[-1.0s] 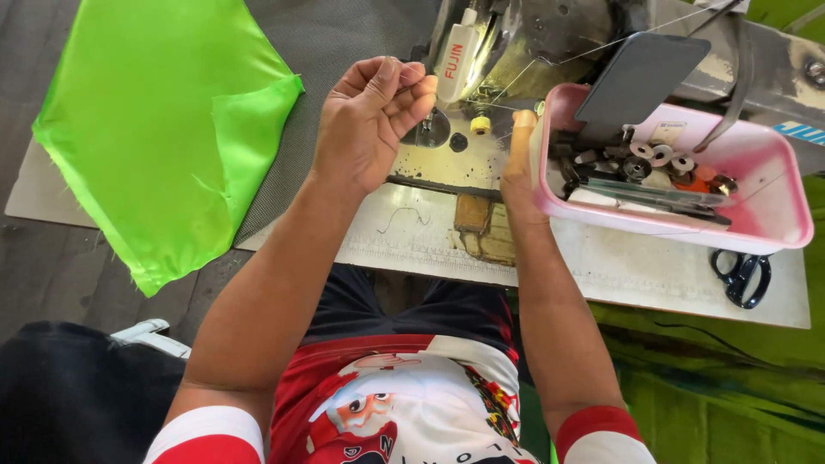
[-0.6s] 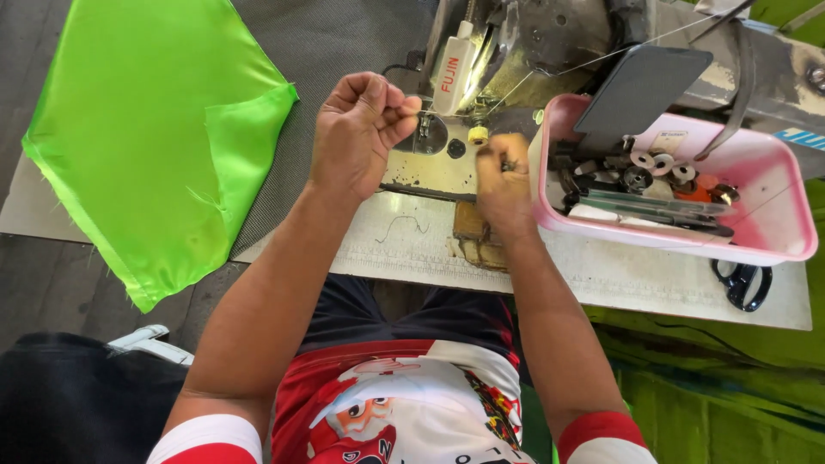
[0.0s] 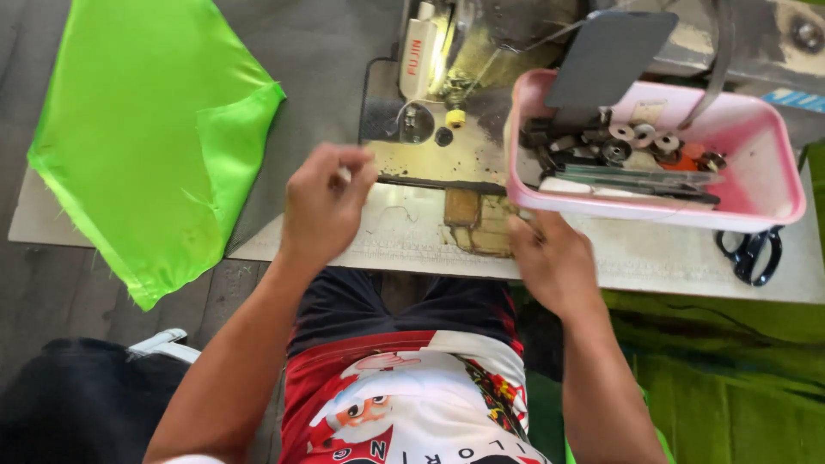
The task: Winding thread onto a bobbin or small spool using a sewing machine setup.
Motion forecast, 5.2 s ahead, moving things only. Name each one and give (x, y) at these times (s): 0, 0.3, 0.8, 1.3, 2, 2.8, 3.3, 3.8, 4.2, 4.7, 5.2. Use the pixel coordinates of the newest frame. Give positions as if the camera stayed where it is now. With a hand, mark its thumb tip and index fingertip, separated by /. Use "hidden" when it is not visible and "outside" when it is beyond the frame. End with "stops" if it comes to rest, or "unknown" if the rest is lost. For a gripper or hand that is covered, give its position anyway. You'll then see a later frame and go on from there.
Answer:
small metal bobbin: (562, 278) (599, 351) (607, 343) (619, 333) (473, 287) (556, 375) (556, 389) (555, 336) (591, 330) (619, 333) (642, 317)
thin white thread: (514, 216) (554, 276) (626, 387) hidden hidden hidden (575, 279) (563, 297) (599, 319) hidden hidden
left hand: (377, 173)/(376, 162) (583, 413)/(588, 420) (607, 363)/(648, 375) (610, 328)/(620, 318) (474, 299)/(484, 270) (545, 371)/(577, 368) (557, 402)/(561, 380) (556, 343)/(555, 321) (588, 342)/(589, 331) (614, 338)/(614, 332) (643, 322)/(642, 315)
right hand: (508, 226)/(509, 216) (625, 329)/(593, 320) (674, 358)/(623, 312) (606, 357)/(583, 333) (639, 383)/(620, 382) (567, 419)/(560, 428) (596, 396)/(592, 388) (549, 372)/(544, 386) (576, 353)/(570, 371) (647, 337)/(627, 350) (648, 305)/(629, 321)

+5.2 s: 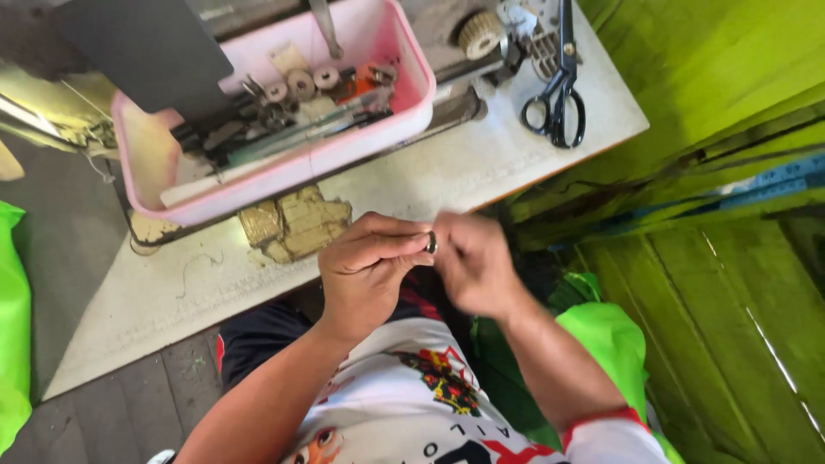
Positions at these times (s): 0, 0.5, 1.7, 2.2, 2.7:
small metal bobbin: (431, 242) (423, 240) (473, 266) (486, 197) (525, 81)
black scissors: (561, 88) (561, 88) (559, 74) (551, 80) (549, 73)
left hand: (434, 247)/(429, 241) (427, 243)/(419, 216) (473, 279)/(471, 265) (487, 204)/(487, 195) (517, 72)/(531, 73)
right hand: (431, 228)/(427, 251) (430, 250)/(429, 268) (534, 104)/(561, 74) (566, 102)/(558, 68) (554, 92)/(554, 91)

